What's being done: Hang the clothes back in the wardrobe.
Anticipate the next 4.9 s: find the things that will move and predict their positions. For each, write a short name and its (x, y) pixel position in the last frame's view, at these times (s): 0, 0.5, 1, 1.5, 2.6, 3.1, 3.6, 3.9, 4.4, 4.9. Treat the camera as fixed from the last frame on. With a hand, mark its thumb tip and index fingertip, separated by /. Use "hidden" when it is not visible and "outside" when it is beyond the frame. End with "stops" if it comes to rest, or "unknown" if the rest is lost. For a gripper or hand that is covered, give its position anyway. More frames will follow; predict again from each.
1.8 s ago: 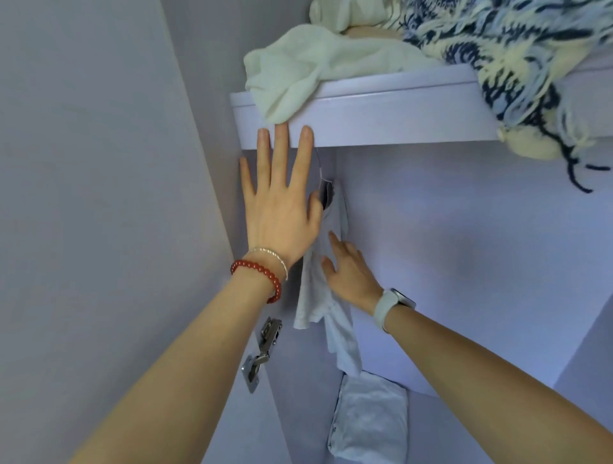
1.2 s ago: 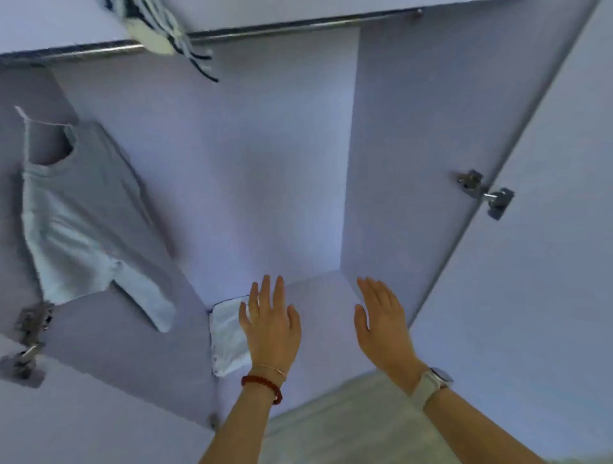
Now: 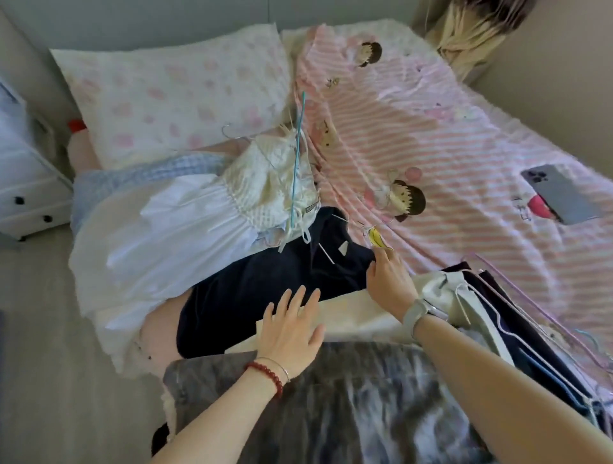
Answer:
black collared top on hanger: (273, 282) (289, 285) (304, 268) (343, 213) hidden hidden hidden hidden hidden hidden
left hand: (321, 317)/(316, 282) (330, 324)/(327, 299) (323, 319)/(327, 295) (276, 224)/(283, 196) unknown
right hand: (374, 263)/(376, 247) (373, 265)/(377, 269) (384, 222)/(394, 220) (411, 119)/(416, 133) unknown

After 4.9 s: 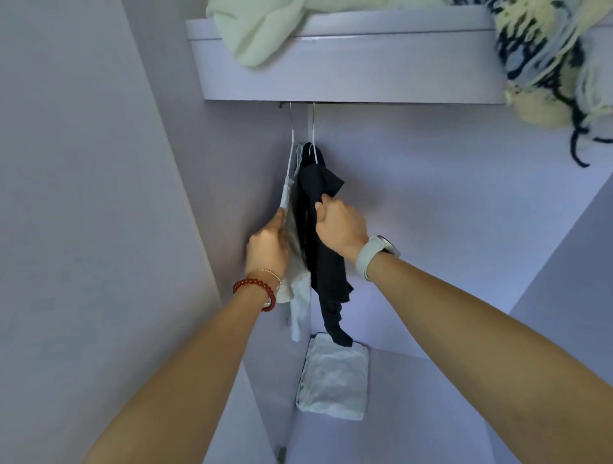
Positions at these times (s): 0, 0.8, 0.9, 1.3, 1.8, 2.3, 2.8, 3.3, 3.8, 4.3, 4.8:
black collared top on hanger: (326, 254) (340, 251) stops
left hand: (276, 228)/(276, 203) (434, 362)/(419, 331) (491, 434)/(472, 404) outside unknown
right hand: (322, 201)/(323, 203) (512, 383)/(500, 353) outside/(575, 461) unknown

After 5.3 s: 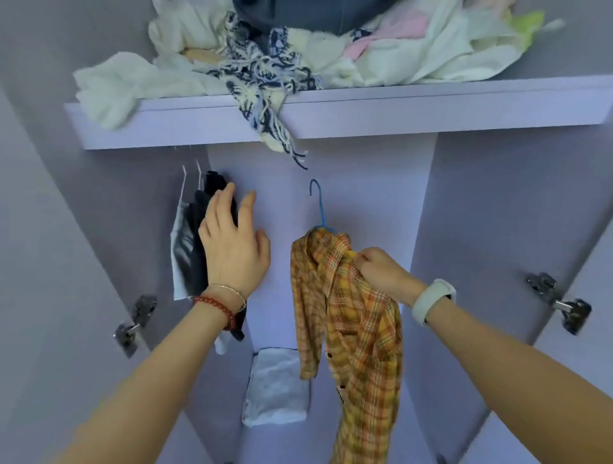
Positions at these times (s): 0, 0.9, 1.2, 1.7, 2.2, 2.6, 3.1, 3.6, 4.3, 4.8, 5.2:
orange plaid shirt on hanger: (350, 330) (272, 267) (278, 270) (270, 266) (313, 359) stops
left hand: (256, 231)/(249, 197) (210, 172)/(194, 130) (211, 173)/(195, 131) (207, 175)/(197, 133) (271, 270)/(261, 237) outside unknown
right hand: (357, 257)/(364, 270) (283, 205)/(286, 212) (290, 207)/(295, 213) (278, 208)/(279, 215) (321, 279)/(332, 263) outside unknown

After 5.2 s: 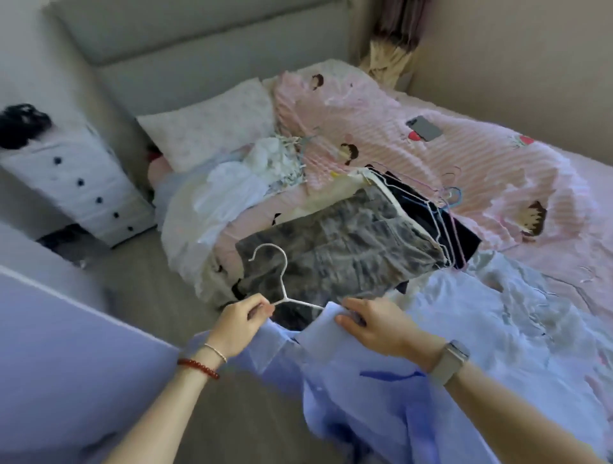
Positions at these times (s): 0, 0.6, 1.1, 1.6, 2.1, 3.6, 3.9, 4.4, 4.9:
blue button-up shirt on hanger: (369, 392) outside outside outside hidden hidden hidden hidden hidden
white hooded jacket on hanger: (498, 344) (498, 344) (498, 344) (498, 344) (498, 344) (498, 344) (498, 344) (498, 344) (488, 375)
left hand: (272, 307)/(274, 316) outside unknown
right hand: (334, 314)/(347, 326) outside unknown

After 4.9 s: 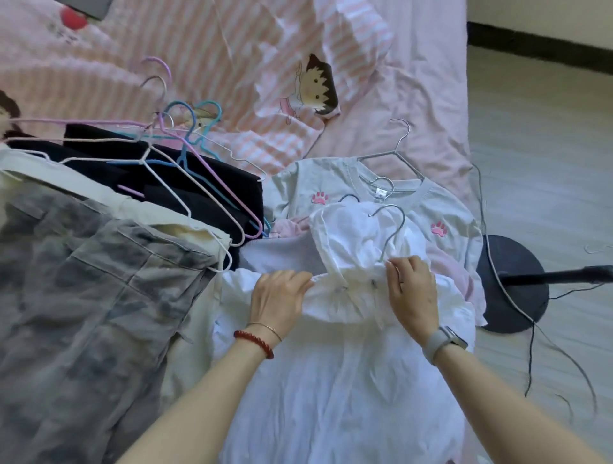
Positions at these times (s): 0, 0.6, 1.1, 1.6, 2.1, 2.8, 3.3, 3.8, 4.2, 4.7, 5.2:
white hooded jacket on hanger: (345, 359) outside outside hidden hidden hidden hidden hidden hidden hidden hidden
left hand: (310, 280)/(306, 289) outside unknown
right hand: (389, 262)/(387, 266) outside unknown

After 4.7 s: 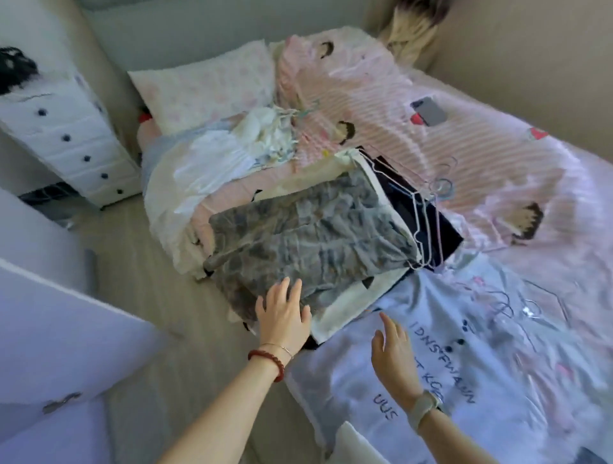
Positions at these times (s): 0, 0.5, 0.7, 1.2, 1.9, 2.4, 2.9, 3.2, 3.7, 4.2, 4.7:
gray lettered sweater on hanger: (421, 368) (421, 368) (422, 369) (418, 378) (343, 393) (154, 454) outside outside outside outside outside
left hand: (307, 300)/(298, 273) (457, 315)/(461, 298) (447, 311)/(452, 296) (458, 307)/(447, 306) (271, 344)/(262, 363) outside outside unknown
right hand: (378, 332)/(382, 312) (516, 358)/(511, 354) (504, 355)/(502, 351) (507, 370)/(501, 376) (354, 341)/(355, 326) (68, 407)/(110, 393) outside outside unknown

